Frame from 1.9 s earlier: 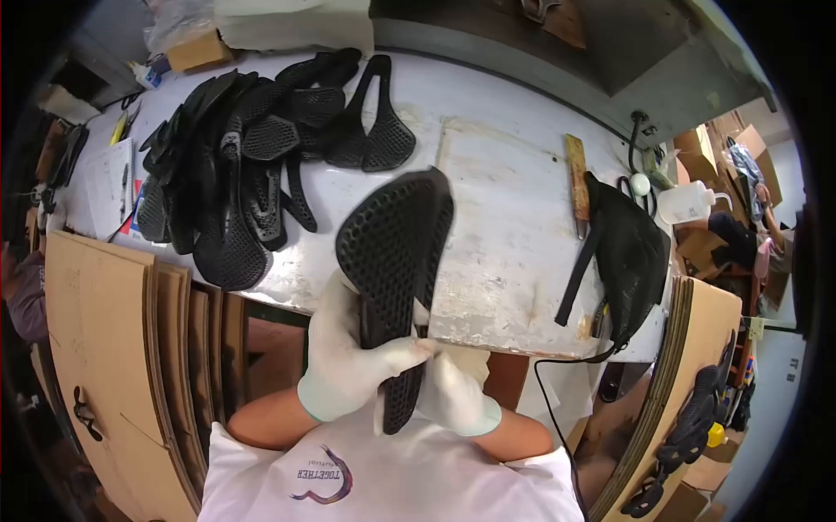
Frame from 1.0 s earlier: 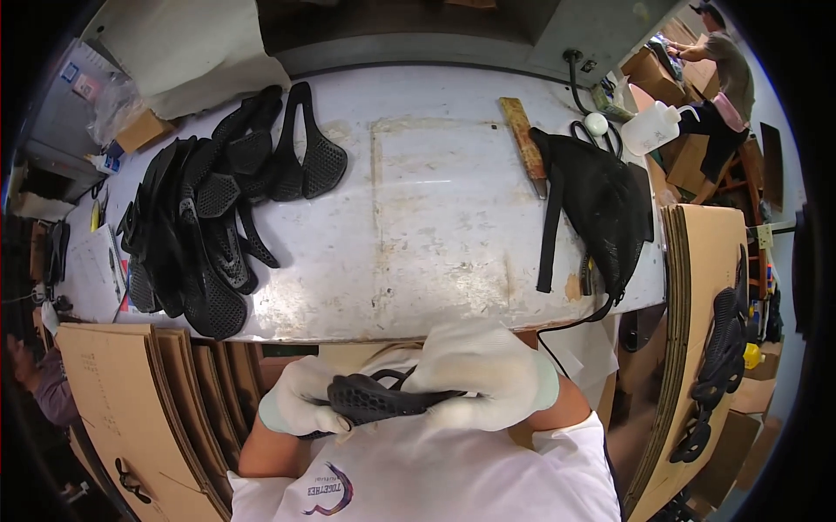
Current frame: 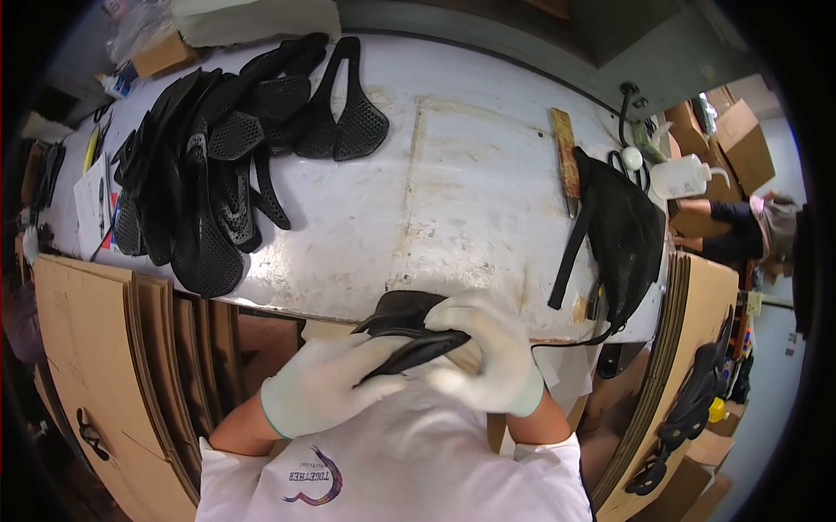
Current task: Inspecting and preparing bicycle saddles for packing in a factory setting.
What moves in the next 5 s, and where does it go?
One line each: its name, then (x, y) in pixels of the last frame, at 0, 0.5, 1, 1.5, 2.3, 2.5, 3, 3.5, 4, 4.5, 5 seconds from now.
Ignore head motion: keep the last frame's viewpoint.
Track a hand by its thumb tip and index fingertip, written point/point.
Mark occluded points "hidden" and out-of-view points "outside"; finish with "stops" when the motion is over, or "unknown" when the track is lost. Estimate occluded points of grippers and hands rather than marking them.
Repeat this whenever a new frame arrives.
black honeycomb bicycle saddle: (408, 337) (421, 333) (421, 333) (418, 333) (418, 337) (423, 337) (423, 338) (419, 327) (401, 387) (406, 391) (398, 367)
left hand: (406, 392)/(412, 348) (425, 389)/(430, 345) (430, 387)/(436, 345) (427, 378)/(426, 351) (420, 392)/(411, 351) (425, 390)/(416, 351) (428, 386)/(418, 353) (408, 362)/(408, 340) (367, 412)/(392, 360) (403, 364)/(381, 340) (379, 356)/(373, 309)
right hand: (427, 363)/(436, 327) (437, 363)/(459, 335) (446, 364)/(453, 339) (448, 367)/(450, 351) (441, 355)/(443, 335) (425, 370)/(446, 341) (424, 377)/(439, 338) (409, 343)/(447, 283) (446, 403)/(446, 376) (434, 364)/(446, 348) (417, 323)/(424, 297)

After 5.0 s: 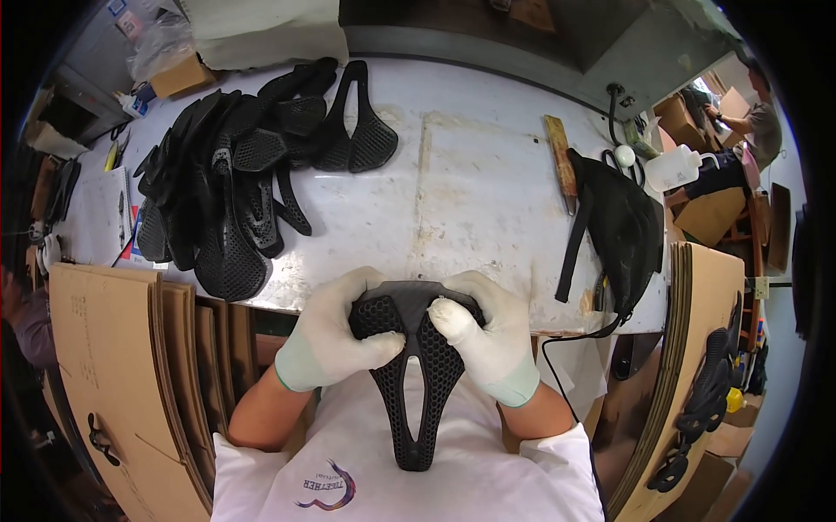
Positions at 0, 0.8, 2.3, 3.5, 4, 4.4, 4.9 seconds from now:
black honeycomb bicycle saddle: (415, 355) (408, 359) (409, 353) (509, 318) (433, 243) (725, 307) (732, 366)
left hand: (397, 345)/(391, 303) (424, 369)/(422, 298) (429, 329)/(407, 327) (437, 384)/(465, 339) (333, 283)/(340, 220) (327, 229)/(346, 211) (298, 214)/(286, 164)
right hand: (431, 308)/(437, 290) (443, 347)/(457, 308) (435, 326)/(457, 316) (527, 291)/(464, 285) (464, 318)/(457, 319) (684, 337)/(668, 327) (650, 305)/(652, 294)

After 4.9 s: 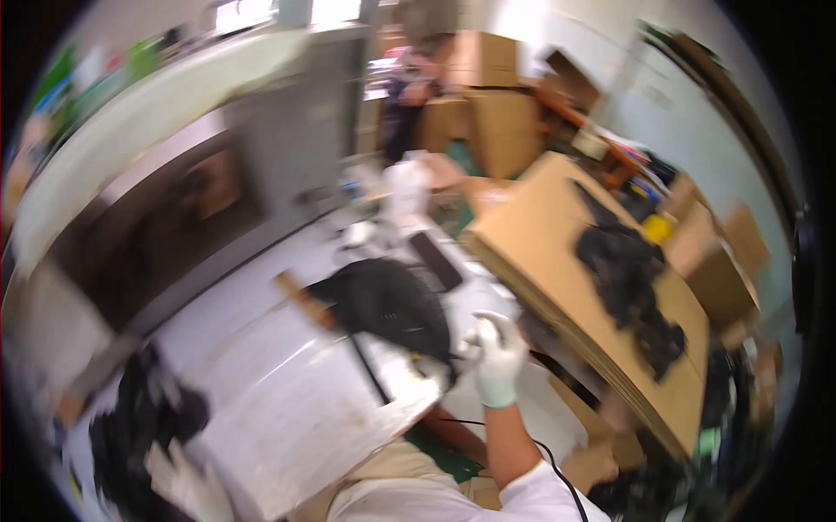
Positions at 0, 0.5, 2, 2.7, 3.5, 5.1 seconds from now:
black lattice saddle pad: (170, 395) (170, 395) (327, 390) (325, 305) (225, 185) (225, 185)
black lattice saddle pad: (203, 187) (203, 187) (209, 195) (245, 413) (251, 426) (251, 426)
black saddle base with rails: hidden (143, 244) (143, 244) (143, 244) (141, 249) (203, 354)
left hand: (202, 469)/(169, 444) (178, 438)/(163, 429) (236, 215)/(208, 201) (272, 456)/(230, 439) (267, 495)/(241, 487) unknown
right hand: (483, 325)/(478, 315) (358, 394)/(349, 389) (378, 389)/(381, 372) (410, 275)/(383, 291) (155, 254)/(150, 262) (282, 369)/(282, 342)

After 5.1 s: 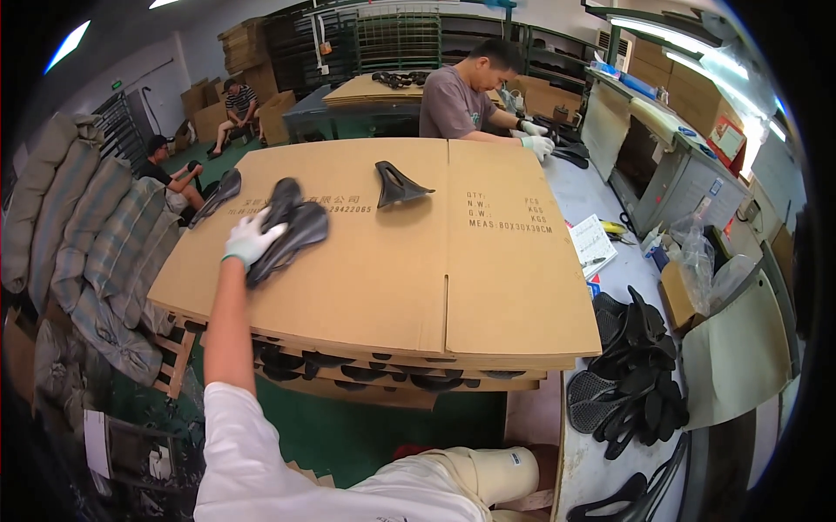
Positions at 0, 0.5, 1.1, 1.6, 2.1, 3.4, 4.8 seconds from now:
black lattice saddle pad: (614, 502) (614, 502) (614, 502) (614, 502) (614, 502) (614, 502) outside
black saddle base with rails: (664, 483) (667, 481) (655, 490) outside outside outside outside
bunch of black saddle bases: (287, 231) (431, 212) stops
black saddle base with rails: (218, 196) (218, 196) (212, 188) (454, 195) (714, 472) (734, 444) (734, 444)
left hand: (284, 230)/(265, 209) (361, 177)/(347, 171) (174, 211)/(183, 209) (335, 165)/(353, 161) (705, 429)/(708, 426) (671, 492)/(672, 496) outside/(614, 519)

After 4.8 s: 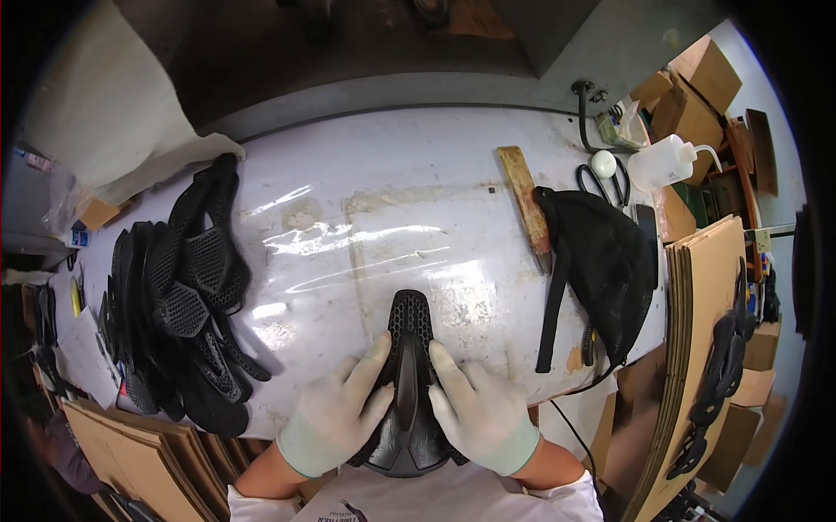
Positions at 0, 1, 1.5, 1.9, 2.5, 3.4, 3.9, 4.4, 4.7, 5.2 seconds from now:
black lattice saddle pad: (410, 385) (405, 401) (406, 404) (404, 405) (413, 410) (415, 407) (410, 409) stops
black saddle base with rails: (410, 398) (404, 407) (404, 407) (405, 417) (411, 421) stops
left hand: (392, 395)/(384, 335) (392, 416)/(378, 363) (400, 403)/(381, 348) (392, 380)/(394, 326) (395, 373)/(397, 322) (398, 370)/(400, 324) (398, 387)/(391, 335) (365, 500)/(370, 433) (389, 491)/(380, 443) (392, 492)/(386, 446)
right hand: (438, 394)/(439, 345) (425, 414)/(422, 363) (422, 406)/(424, 354) (425, 413)/(421, 364) (460, 484)/(442, 451) (442, 481)/(431, 448) (447, 480)/(437, 439) (443, 480)/(437, 437) (441, 478)/(434, 438) (451, 460)/(437, 439)

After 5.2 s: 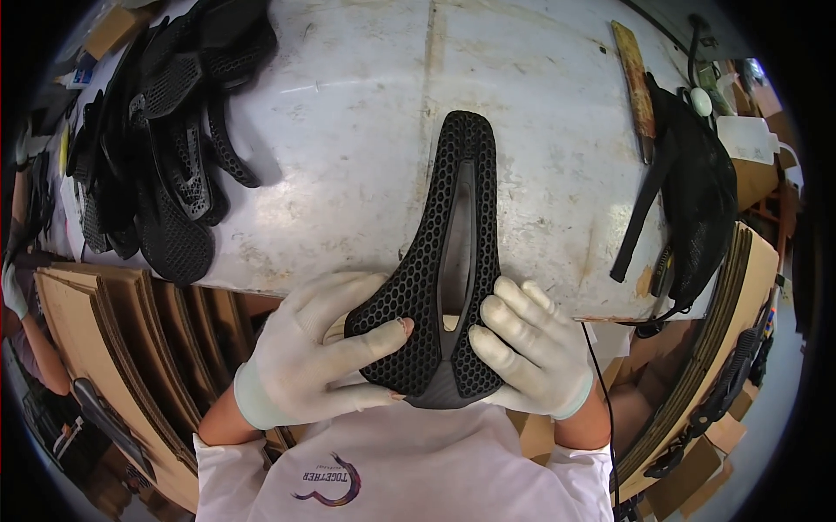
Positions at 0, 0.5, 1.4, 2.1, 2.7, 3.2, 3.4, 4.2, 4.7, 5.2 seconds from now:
black lattice saddle pad: (447, 277) (450, 271) (426, 315) (429, 394) (431, 419) (422, 429) (430, 428) (367, 414) (392, 410) (385, 411)
black saddle base with rails: (452, 287) (452, 282) (430, 315) (434, 385) (426, 390) (416, 390) (411, 390) (388, 394) (404, 393) (394, 387)
left hand: (393, 402)/(407, 325) (387, 354)/(405, 325) (418, 294)/(409, 234) (418, 408)/(435, 326) (410, 403)/(433, 373) (405, 431)/(429, 402) (399, 422)/(424, 394) (222, 413)/(265, 359) (262, 411)/(322, 374) (290, 426)/(327, 384)
right hand: (484, 369)/(475, 332) (479, 373)/(468, 336) (471, 377)/(451, 373) (436, 393)/(423, 331) (439, 459)/(461, 390) (414, 450)/(455, 423) (415, 450)/(455, 418) (495, 451)/(494, 413) (535, 466)/(523, 410) (451, 423)/(460, 369)

